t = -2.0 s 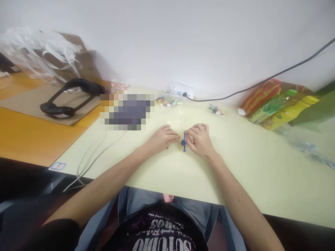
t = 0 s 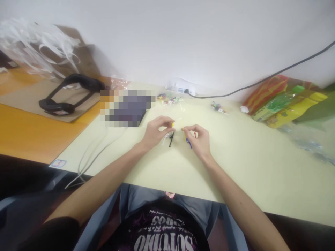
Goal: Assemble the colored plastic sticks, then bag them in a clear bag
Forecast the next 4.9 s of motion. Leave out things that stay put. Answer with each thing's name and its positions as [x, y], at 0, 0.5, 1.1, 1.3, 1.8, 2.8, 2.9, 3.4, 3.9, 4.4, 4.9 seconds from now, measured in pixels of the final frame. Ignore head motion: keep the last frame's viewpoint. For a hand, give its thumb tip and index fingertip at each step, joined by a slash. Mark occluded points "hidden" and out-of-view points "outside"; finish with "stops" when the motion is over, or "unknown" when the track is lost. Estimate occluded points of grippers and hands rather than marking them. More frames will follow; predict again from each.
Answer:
small yellow plastic connector: [173, 125] [178, 129] [179, 132] [180, 133] [179, 134] [180, 133] [182, 135] [178, 136] hidden hidden hidden
yellow plastic stick: [185, 136] [184, 130] [179, 135] [180, 136] [179, 137] [179, 135] [182, 137] [176, 140] [175, 143] stops
small blue plastic connector: [186, 139] [186, 139] [186, 139] [186, 139] [186, 139] [186, 139] [186, 139] [188, 138] [184, 139] [180, 131] [181, 128]
blue plastic stick: [189, 142] [189, 142] [189, 142] [189, 142] [189, 142] [189, 142] [189, 142] [189, 142] [189, 142] [189, 132] [187, 128]
left hand: [175, 130]/[175, 123] [178, 133]/[178, 127] [179, 136]/[180, 131] [180, 137]/[180, 132] [179, 137]/[179, 132] [180, 135]/[181, 131] [181, 138]/[182, 135] [177, 140]/[181, 135] [180, 140]/[186, 140] [179, 134]/[178, 135] [179, 133]/[179, 132]
right hand: [185, 129]/[184, 132] [183, 132]/[185, 129] [181, 133]/[182, 134] [182, 133]/[183, 134] [181, 135]/[182, 135] [197, 131]/[198, 132] [193, 138]/[195, 134] [186, 141]/[185, 137] [182, 140]/[182, 130] [186, 139]/[188, 138] [187, 137]/[187, 139]

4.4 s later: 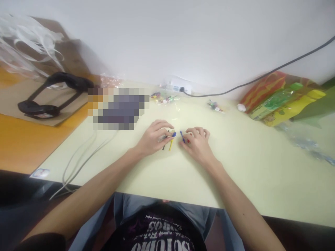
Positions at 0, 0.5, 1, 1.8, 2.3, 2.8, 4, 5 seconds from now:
small blue plastic connector: [174, 134] [175, 131] [174, 132] [177, 137] [178, 140] stops
left hand: [173, 138]/[172, 138] [173, 136]/[174, 136] [174, 135]/[175, 130] [176, 140]/[177, 135] [178, 142]/[179, 138] [177, 142]/[178, 138] [179, 143]/[179, 139] [179, 143]/[183, 139]
right hand: [181, 142]/[183, 140] [183, 140]/[182, 141] [184, 133]/[186, 136] [180, 140]/[181, 139] [180, 142]/[182, 141] [179, 142]/[182, 144] [180, 143]/[184, 141] [196, 133]/[189, 134]

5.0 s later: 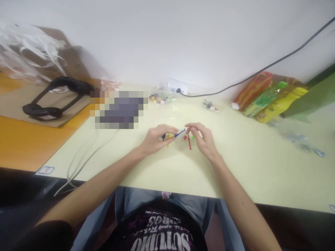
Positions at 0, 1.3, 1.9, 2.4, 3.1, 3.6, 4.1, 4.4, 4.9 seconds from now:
blue plastic stick: [178, 134] [172, 141] stops
small red plastic connector: [185, 137] [185, 137] [177, 139] [171, 133] [172, 134] [173, 135] [175, 136] stops
red plastic stick: [189, 141] [189, 141] [189, 141] [189, 140] [186, 135] [182, 134] [179, 136] [178, 138] [178, 139]
left hand: [176, 138]/[179, 134] [173, 141]/[179, 138] [176, 142]/[179, 140] [173, 136]/[172, 133] [174, 138]/[172, 134] [174, 139]/[176, 135] stops
right hand: [191, 129]/[185, 130] [183, 139]/[184, 137] [175, 141]/[179, 134] [189, 134]/[193, 137] [186, 132]/[186, 135] [180, 136]/[186, 133] [177, 138]/[179, 137] [176, 139]/[179, 139] [177, 140]/[181, 139]

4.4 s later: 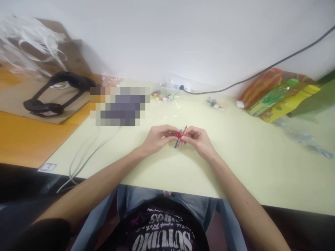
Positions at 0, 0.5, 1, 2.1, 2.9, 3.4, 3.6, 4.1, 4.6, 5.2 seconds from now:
small red plastic connector: [179, 135] [179, 137] [180, 136] [180, 137] [180, 137] [187, 130] [188, 132] [183, 138] stops
red plastic stick: [182, 137] [182, 137] [182, 137] [182, 137] [181, 137] [188, 132] [188, 134] [184, 142] stops
small green plastic connector: [196, 136] [196, 136] [196, 136] [196, 136] [196, 136] [196, 136] [196, 136] [198, 134] [192, 134] [187, 132]
left hand: [178, 139]/[180, 134] [179, 140]/[180, 136] [179, 139]/[180, 135] [179, 139]/[180, 134] [180, 140]/[181, 135] [187, 136]/[189, 132] [187, 136]/[190, 134] [183, 140]/[187, 137] [188, 139]/[192, 133] [184, 134]/[186, 132]
right hand: [180, 138]/[183, 138] [181, 139]/[185, 138] [180, 138]/[186, 138] [181, 138]/[186, 138] [181, 138]/[185, 139] [202, 125]/[204, 128] [211, 124]/[213, 128] [197, 139]/[196, 134] [193, 136]/[194, 137] [195, 132]/[200, 135]

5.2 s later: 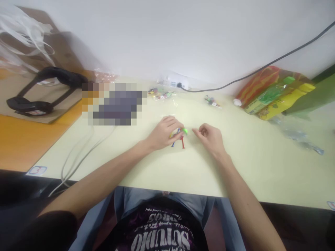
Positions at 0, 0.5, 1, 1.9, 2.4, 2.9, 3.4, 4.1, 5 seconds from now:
small green plastic connector: [185, 131] [180, 127] [180, 127] [178, 129] [178, 128] [180, 127] [182, 130] [184, 132] [189, 134]
green plastic stick: [196, 132] [196, 132] [196, 132] [196, 132] [196, 132] [197, 136] [186, 134] [192, 138] [194, 145]
left hand: [182, 133]/[184, 131] [179, 130]/[177, 128] [179, 130]/[184, 128] [183, 135]/[181, 129] [180, 130]/[183, 128] [181, 132]/[184, 126] [181, 136]/[187, 130] [182, 137]/[186, 131] [186, 138]/[189, 133]
right hand: [193, 131]/[198, 134] [197, 134]/[199, 137] [198, 134]/[199, 136] [198, 134]/[199, 137] [198, 134]/[199, 137] [200, 127]/[201, 131] [196, 130]/[198, 132] [197, 129]/[197, 130] [191, 135]/[191, 134]

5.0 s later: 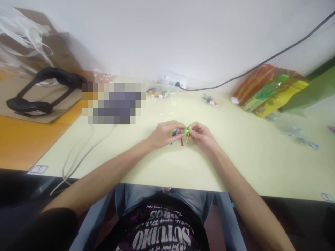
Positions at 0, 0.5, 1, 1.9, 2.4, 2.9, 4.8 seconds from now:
left hand: [184, 135]/[187, 130] [183, 136]/[187, 131] [184, 135]/[188, 130] [184, 134]/[188, 131] [184, 135]/[189, 132] [187, 135]/[188, 131] [160, 118]/[163, 113]

